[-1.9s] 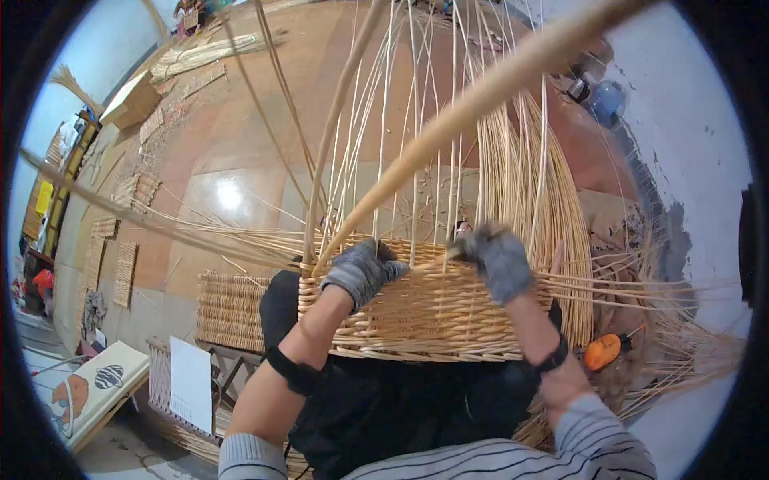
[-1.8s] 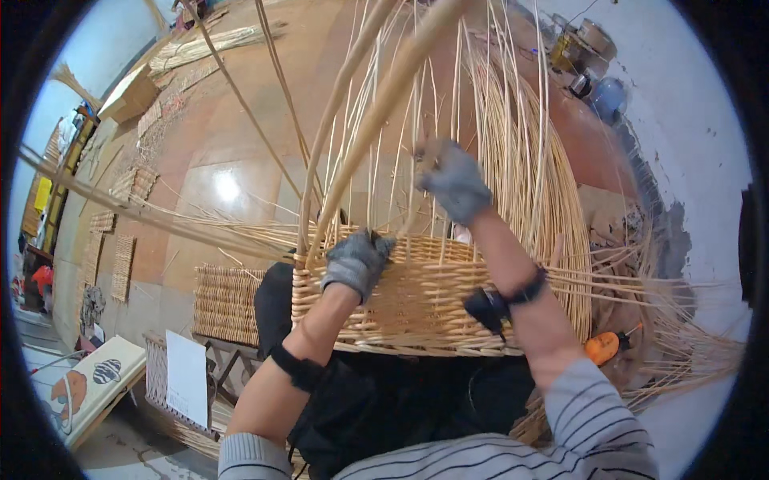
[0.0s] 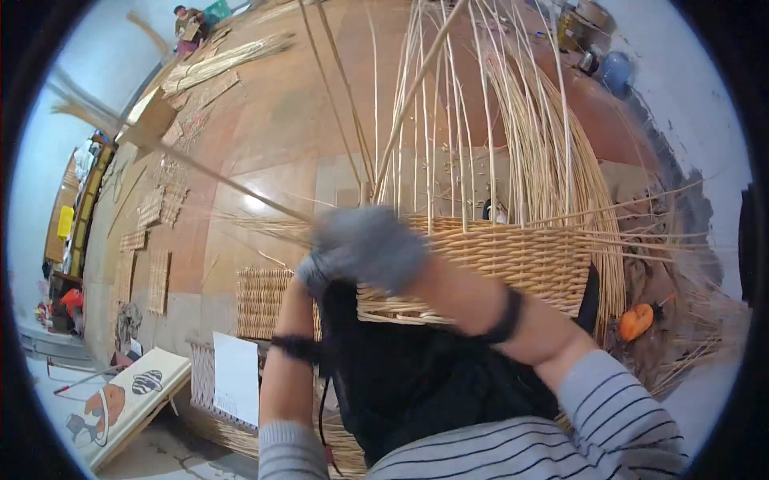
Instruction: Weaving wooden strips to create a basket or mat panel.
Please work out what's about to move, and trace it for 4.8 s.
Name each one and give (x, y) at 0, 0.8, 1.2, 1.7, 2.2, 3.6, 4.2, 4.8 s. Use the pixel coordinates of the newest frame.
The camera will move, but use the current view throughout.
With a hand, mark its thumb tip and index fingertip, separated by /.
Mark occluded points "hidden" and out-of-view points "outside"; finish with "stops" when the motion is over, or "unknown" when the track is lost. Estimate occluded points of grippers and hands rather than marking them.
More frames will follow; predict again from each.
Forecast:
woven wicker basket: (481, 266) (465, 275) (469, 274) (493, 265) (478, 274) (503, 259) (487, 271) (477, 274)
blue tape measure: hidden hidden hidden hidden hidden hidden (498, 384) (437, 378)
left hand: (362, 257)/(358, 241) (406, 241)/(397, 226) (421, 233)/(407, 242) (443, 184)/(411, 171) (468, 220)/(448, 220) (518, 312)/(521, 264) (463, 271)/(469, 264) (451, 227)/(448, 218)
right hand: (360, 252)/(359, 230) (492, 218)/(492, 218) (462, 147)/(457, 133) (527, 199)/(525, 197) (492, 135)/(501, 120) (556, 362)/(544, 357) (479, 387)/(493, 383) (424, 352)/(421, 361)

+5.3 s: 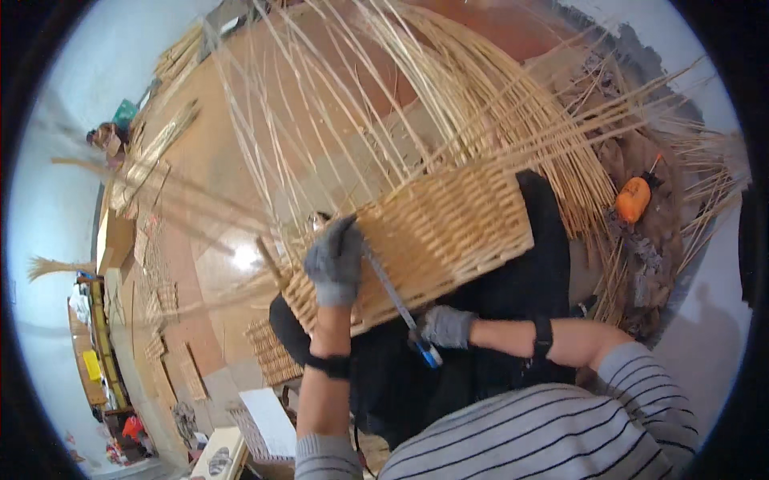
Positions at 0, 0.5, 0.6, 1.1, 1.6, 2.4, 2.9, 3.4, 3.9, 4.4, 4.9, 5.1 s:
woven wicker basket: (408, 246) (409, 239) (410, 248) (414, 241) (406, 248) (402, 240) (393, 256) (388, 261) (412, 245) (400, 253) (391, 253) (393, 251)
blue tape measure: (429, 353) (583, 303) hidden hidden hidden hidden hidden hidden hidden hidden hidden hidden
left hand: (348, 230)/(343, 217) (382, 203)/(369, 183) (423, 189)/(407, 155) (424, 201)/(414, 181) (439, 168)/(422, 180) (379, 144)/(357, 135) (412, 185)/(383, 183) (451, 198)/(409, 179) (436, 150)/(420, 137) (493, 192)/(456, 161) (567, 151)/(553, 149) (561, 142)/(550, 142)
right hand: (413, 339)/(418, 337) (581, 278)/(583, 276) (567, 244)/(571, 227) (480, 179)/(494, 173) (495, 117)/(501, 115) (552, 116)/(548, 128) (446, 138)/(446, 127) (405, 94)/(408, 78) (514, 116)/(513, 115) (533, 108)/(534, 109) (532, 92)/(521, 79) (475, 138)/(475, 127)

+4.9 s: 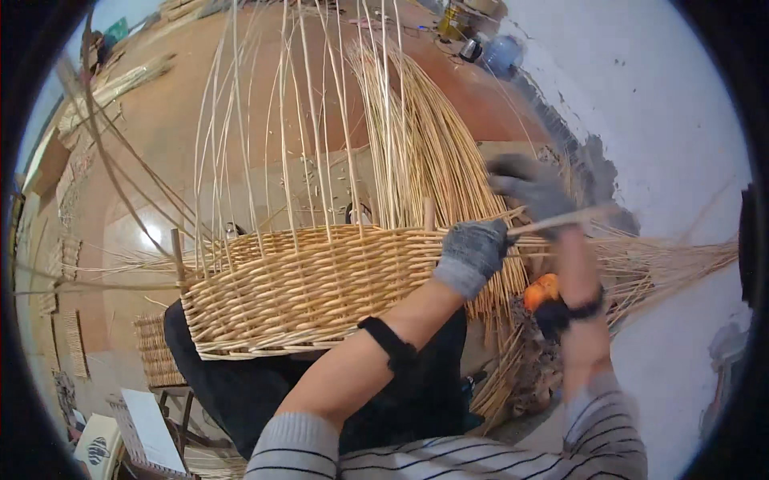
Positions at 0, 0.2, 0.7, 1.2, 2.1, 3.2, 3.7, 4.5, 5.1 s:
woven wicker basket: (312, 290) (312, 288) (317, 282) (335, 290) (255, 327) (281, 308) (284, 308) (295, 298) (308, 300)
left hand: (511, 239)/(497, 234) (507, 230)/(496, 227) (385, 200)/(393, 206) (326, 249)/(315, 221) (219, 292)/(203, 280) (224, 280)/(219, 269) (189, 237)/(207, 241) (227, 256)/(225, 260) (274, 246)/(258, 251)
right hand: (500, 180)/(493, 164) (428, 204)/(429, 193) (422, 229)/(431, 217) (438, 227)/(437, 218) (146, 299)/(151, 285) (305, 212)/(299, 211) (223, 212)/(226, 217) (290, 205)/(286, 217) (279, 150)/(292, 127)

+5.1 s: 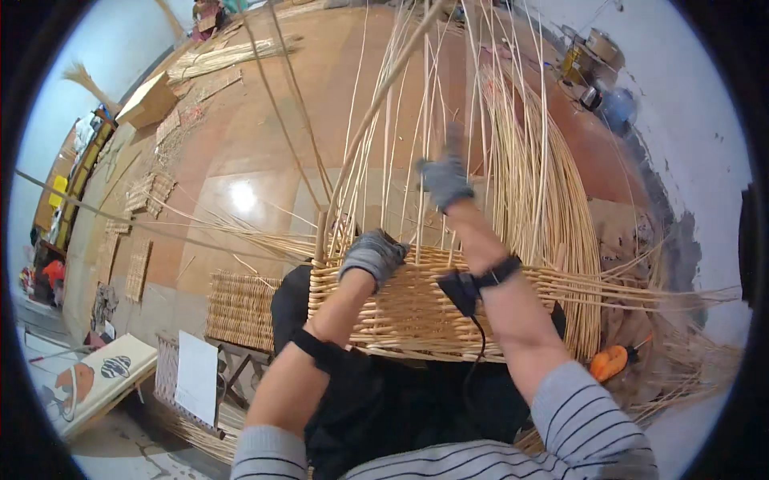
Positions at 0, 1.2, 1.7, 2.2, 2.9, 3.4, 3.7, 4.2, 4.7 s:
woven wicker basket: (427, 306) (408, 303) (416, 306) (395, 302) (403, 303) (407, 314) (411, 306) (413, 299) (428, 303)
left hand: (407, 247)/(387, 247) (476, 294)/(462, 246) (406, 286)/(391, 259) (337, 281)/(323, 259) (339, 291)/(320, 260) (326, 281)/(311, 254) (366, 256)/(351, 239) (367, 246)/(355, 259) (409, 251)/(392, 243)
right hand: (437, 161)/(449, 142) (470, 171)/(464, 146) (533, 261)/(528, 268) (362, 234)/(354, 231) (437, 274)/(416, 258) (433, 240)/(426, 230) (434, 237)/(431, 215) (435, 210)/(438, 198) (492, 233)/(487, 231)

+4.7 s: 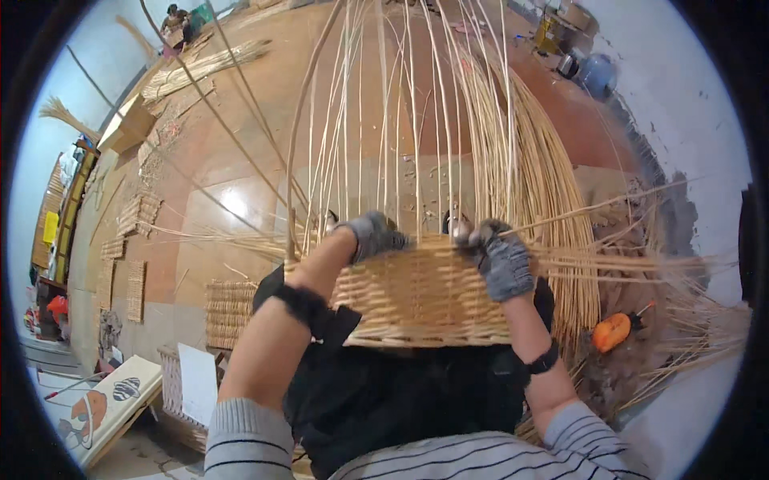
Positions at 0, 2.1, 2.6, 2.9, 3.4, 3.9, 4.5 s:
woven wicker basket: (411, 294) (422, 299) (415, 301) (424, 301) (419, 307) (412, 296) (416, 310)
blue tape measure: hidden (509, 369) (377, 406) (382, 392) (378, 401) (560, 374) hidden
left hand: (391, 241)/(375, 235) (486, 380)/(492, 360) (375, 252)/(378, 243) (387, 256)/(391, 242) (385, 259)/(387, 246) (356, 251)/(338, 240) (362, 253)/(343, 249)
right hand: (473, 214)/(468, 212) (519, 391)/(528, 364) (366, 412)/(369, 397) (372, 372)/(373, 375) (370, 371)/(373, 374) (573, 366)/(562, 366) (477, 418)/(478, 418)

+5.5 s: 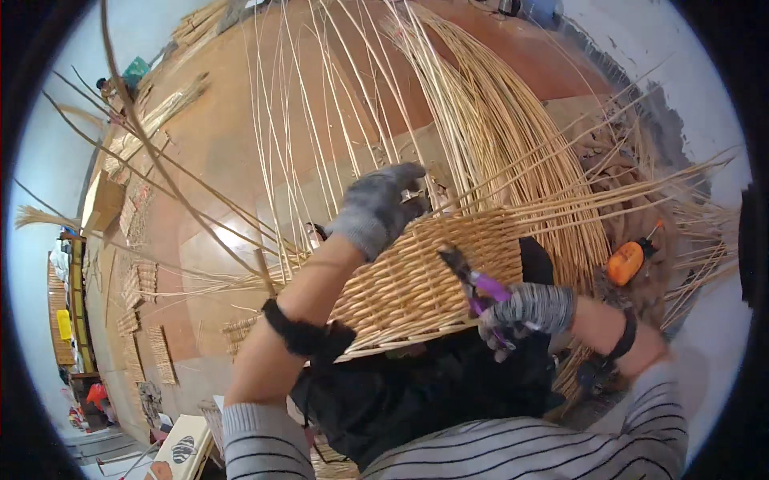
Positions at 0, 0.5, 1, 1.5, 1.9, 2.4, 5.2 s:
woven wicker basket: (402, 282) (399, 270) (414, 266) (424, 261) (420, 262) (394, 273) (368, 292)
purple-handled cutters: (478, 292) (444, 228) (478, 257) (481, 220) (465, 209) (437, 233) hidden
trimmed willow strips: (517, 162) (483, 116) (495, 94) (513, 137) (495, 113) (288, 66) hidden
left hand: (428, 201)/(433, 194) (439, 177)/(443, 163) (456, 159)/(462, 146) (474, 184)/(473, 176) (465, 165)/(463, 155) (313, 121)/(323, 108) (367, 422)/(365, 423)
right hand: (482, 320)/(476, 323) (443, 240)/(458, 263) (502, 283)/(523, 280) (486, 235)/(505, 251) (475, 243)/(495, 252) (450, 219)/(467, 223) (400, 261)/(409, 257)

